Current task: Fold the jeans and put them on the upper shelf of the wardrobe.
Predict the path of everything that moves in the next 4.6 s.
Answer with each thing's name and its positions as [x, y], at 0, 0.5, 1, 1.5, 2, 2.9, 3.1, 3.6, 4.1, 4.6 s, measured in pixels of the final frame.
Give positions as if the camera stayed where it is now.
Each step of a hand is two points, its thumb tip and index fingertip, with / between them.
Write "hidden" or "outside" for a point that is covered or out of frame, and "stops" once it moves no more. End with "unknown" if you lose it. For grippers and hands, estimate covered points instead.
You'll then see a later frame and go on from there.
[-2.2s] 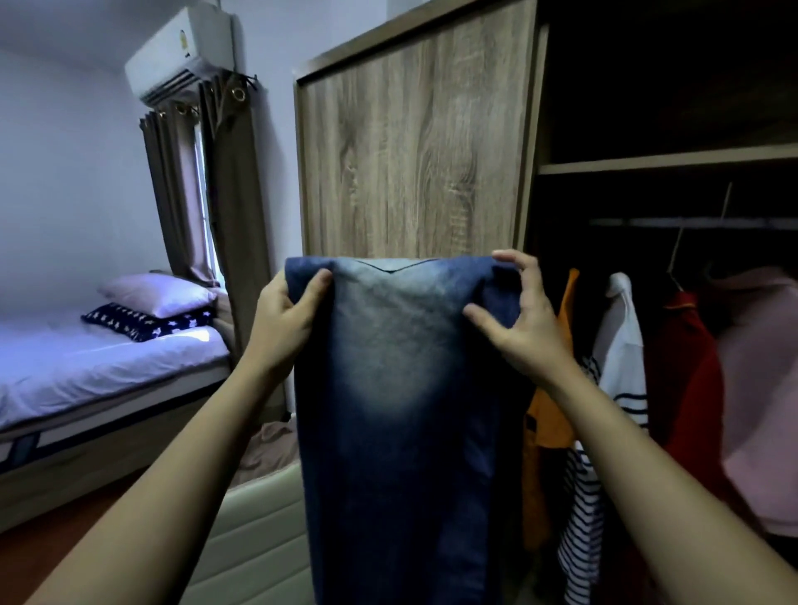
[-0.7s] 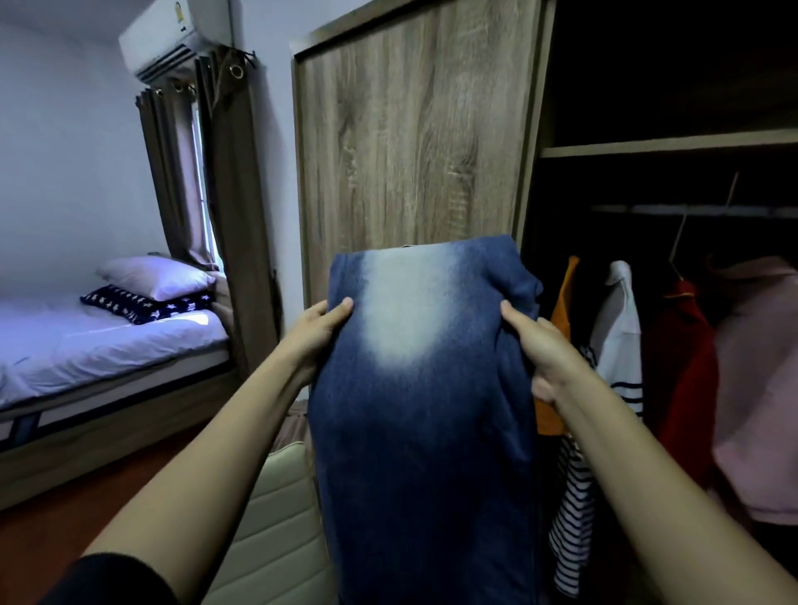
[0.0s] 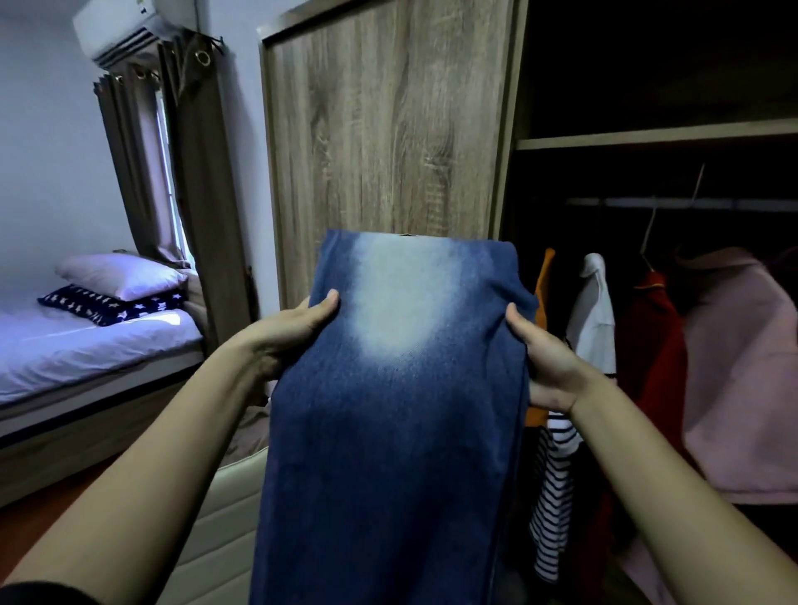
blue denim jeans: [406, 424] [406, 431] [417, 432] [416, 451] [441, 444] [422, 435] [448, 440] [464, 411] [428, 407] [439, 429]

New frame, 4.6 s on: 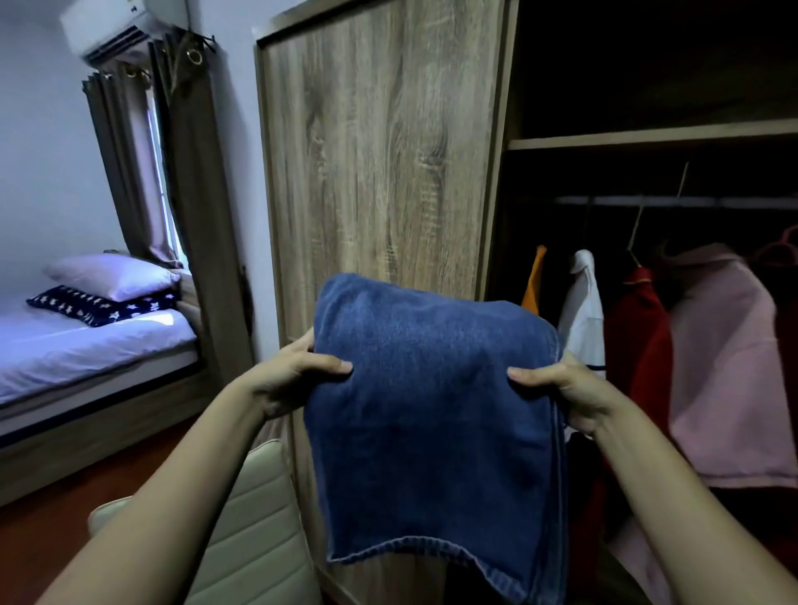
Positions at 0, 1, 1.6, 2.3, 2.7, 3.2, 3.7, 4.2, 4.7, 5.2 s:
blue denim jeans: [436, 418] [410, 364] [407, 383] [428, 441] [424, 463] [454, 393] [497, 329] [770, 148] outside outside
left hand: [351, 376]/[358, 330] [339, 300]/[312, 271] [331, 273]/[344, 283] [344, 331]/[343, 263] [417, 400]/[406, 382] [438, 342]/[433, 341] [441, 294]/[455, 292] [651, 165]/[662, 144] [718, 55]/[690, 87] [787, 101]/outside
right hand: [504, 385]/[492, 348] [519, 292]/[535, 275] [535, 275]/[539, 278] [425, 335]/[465, 323] [411, 356]/[430, 331] [498, 412]/[525, 416] [580, 314]/[597, 289] outside outside outside

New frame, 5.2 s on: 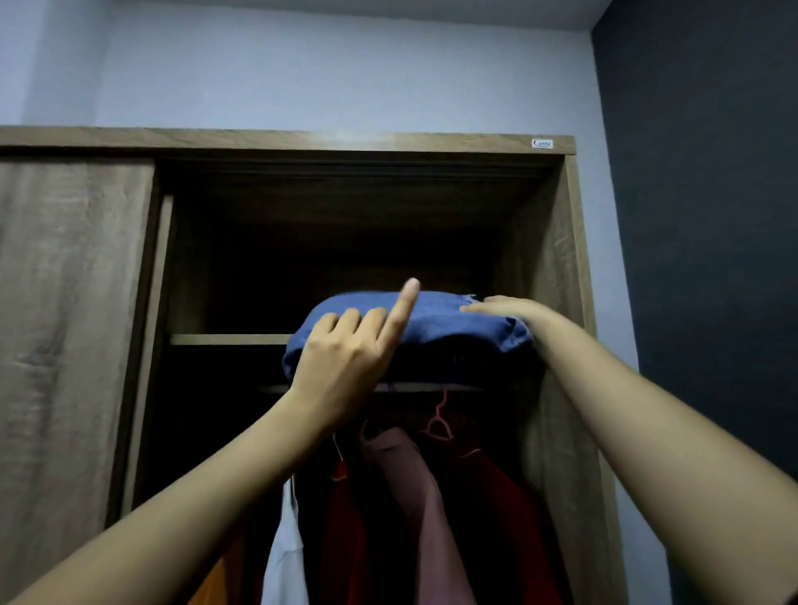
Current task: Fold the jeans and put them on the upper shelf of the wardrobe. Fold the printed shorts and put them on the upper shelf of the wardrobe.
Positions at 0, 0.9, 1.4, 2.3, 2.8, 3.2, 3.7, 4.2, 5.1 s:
blue denim jeans: [418, 324] [426, 289] [452, 321] [446, 324] hidden hidden hidden hidden hidden
left hand: [373, 332]/[403, 283] [390, 293]/[394, 281] [435, 332]/[436, 298] [302, 450]/[292, 398] unknown
right hand: [483, 317]/[491, 314] [479, 291]/[457, 274] [482, 343]/[464, 298] [347, 458]/[376, 398] outside unknown

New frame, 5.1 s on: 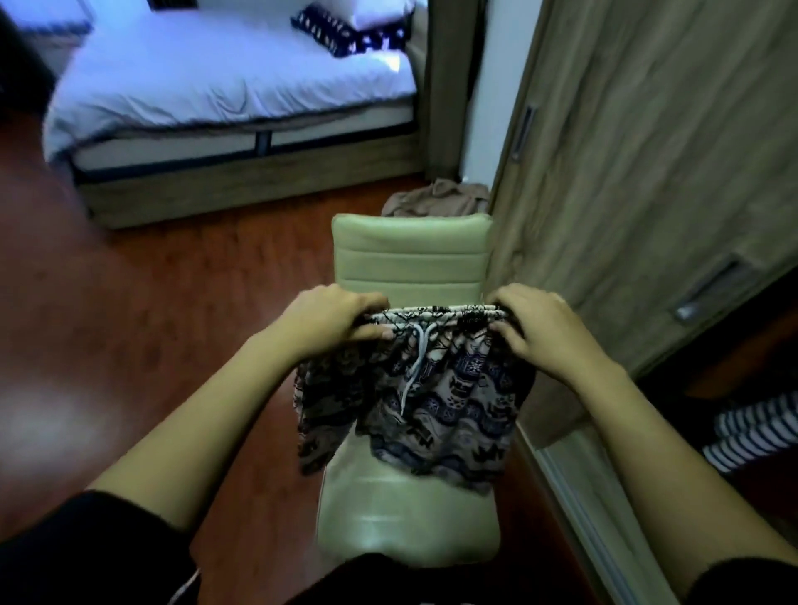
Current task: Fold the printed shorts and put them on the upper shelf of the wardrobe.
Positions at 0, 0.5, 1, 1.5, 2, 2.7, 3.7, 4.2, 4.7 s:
elephant-print shorts: [414, 389] [422, 351] [420, 351] [418, 339] [423, 334] [436, 374] [406, 442] [398, 452] [390, 462]
left hand: [397, 328]/[384, 304] [401, 270]/[392, 250] [401, 269]/[385, 246] [436, 256]/[408, 256] [431, 301]/[446, 245] [477, 304]/[446, 285] [360, 403]/[362, 409] unknown
right hand: [489, 323]/[480, 298] [487, 315]/[445, 283] [506, 283]/[445, 280] [470, 276]/[454, 252] [475, 256]/[464, 254] [483, 276]/[491, 244] [412, 428]/[422, 408] unknown

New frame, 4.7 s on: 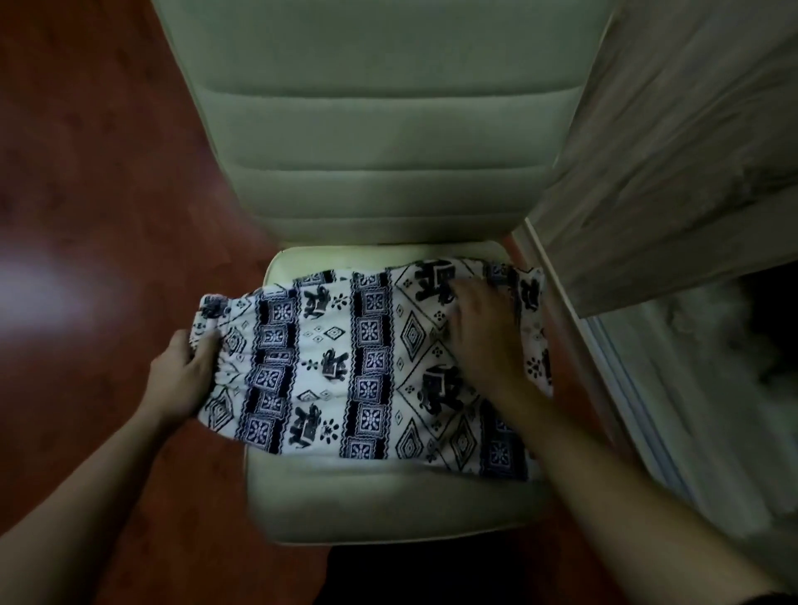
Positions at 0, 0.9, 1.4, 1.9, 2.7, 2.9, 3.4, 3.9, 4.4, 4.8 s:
elephant-print shorts: [372, 368] [374, 367] [432, 363] [439, 362] [440, 361] [438, 360] [411, 356] [456, 353] [457, 359] [405, 362]
left hand: [214, 327]/[210, 347] [234, 367]/[200, 304] [438, 423]/[406, 342] [402, 434]/[391, 378] [369, 353]/[327, 321] [359, 363]/[317, 345] [361, 343]/[359, 305] [510, 425]/[489, 373] [503, 451]/[497, 398] [324, 423]/[374, 390]
right hand: [451, 316]/[454, 291] [346, 375]/[352, 337] [409, 317]/[410, 315] [402, 347]/[411, 301] [415, 358]/[427, 309] [413, 356]/[432, 321] [410, 320]/[397, 326] [513, 287]/[489, 275] [483, 312]/[468, 266] [454, 376]/[476, 364]

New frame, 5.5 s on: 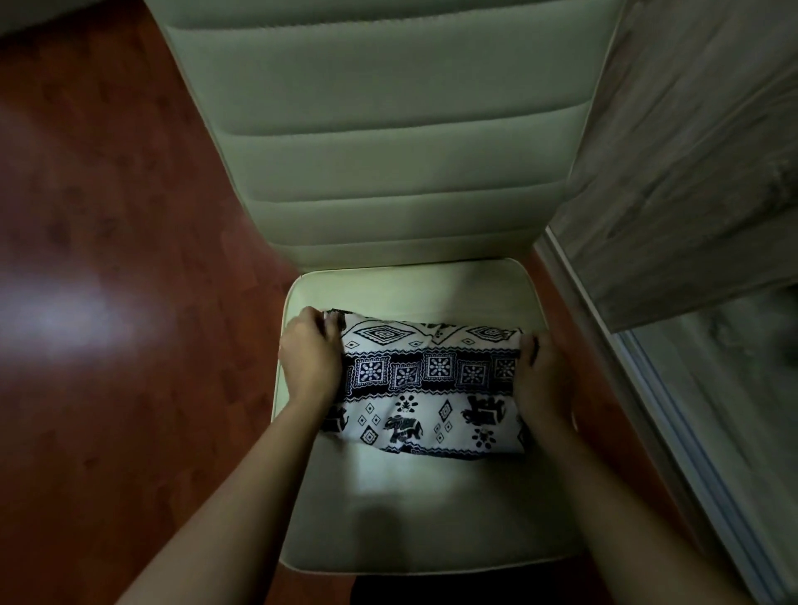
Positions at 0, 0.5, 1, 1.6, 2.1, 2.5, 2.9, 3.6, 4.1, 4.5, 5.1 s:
elephant-print shorts: [421, 383] [423, 378] [423, 379] [422, 384] [422, 382] [419, 381] [420, 380] [414, 372] [415, 369] [726, 64] hidden
left hand: [327, 309]/[320, 324] [303, 335]/[294, 347] [325, 402]/[319, 419] [319, 410]/[312, 413] [314, 396]/[317, 409] [308, 399]/[307, 378] [377, 363]/[365, 320] [369, 344]/[322, 318] [359, 336]/[313, 312] outside unknown
right hand: [526, 331]/[519, 347] [532, 350]/[536, 360] [527, 393]/[522, 403] [535, 394]/[540, 401] [363, 400]/[352, 363] [376, 396]/[389, 344] [439, 364]/[465, 325] [463, 355]/[511, 329] [484, 344]/[518, 314] outside unknown

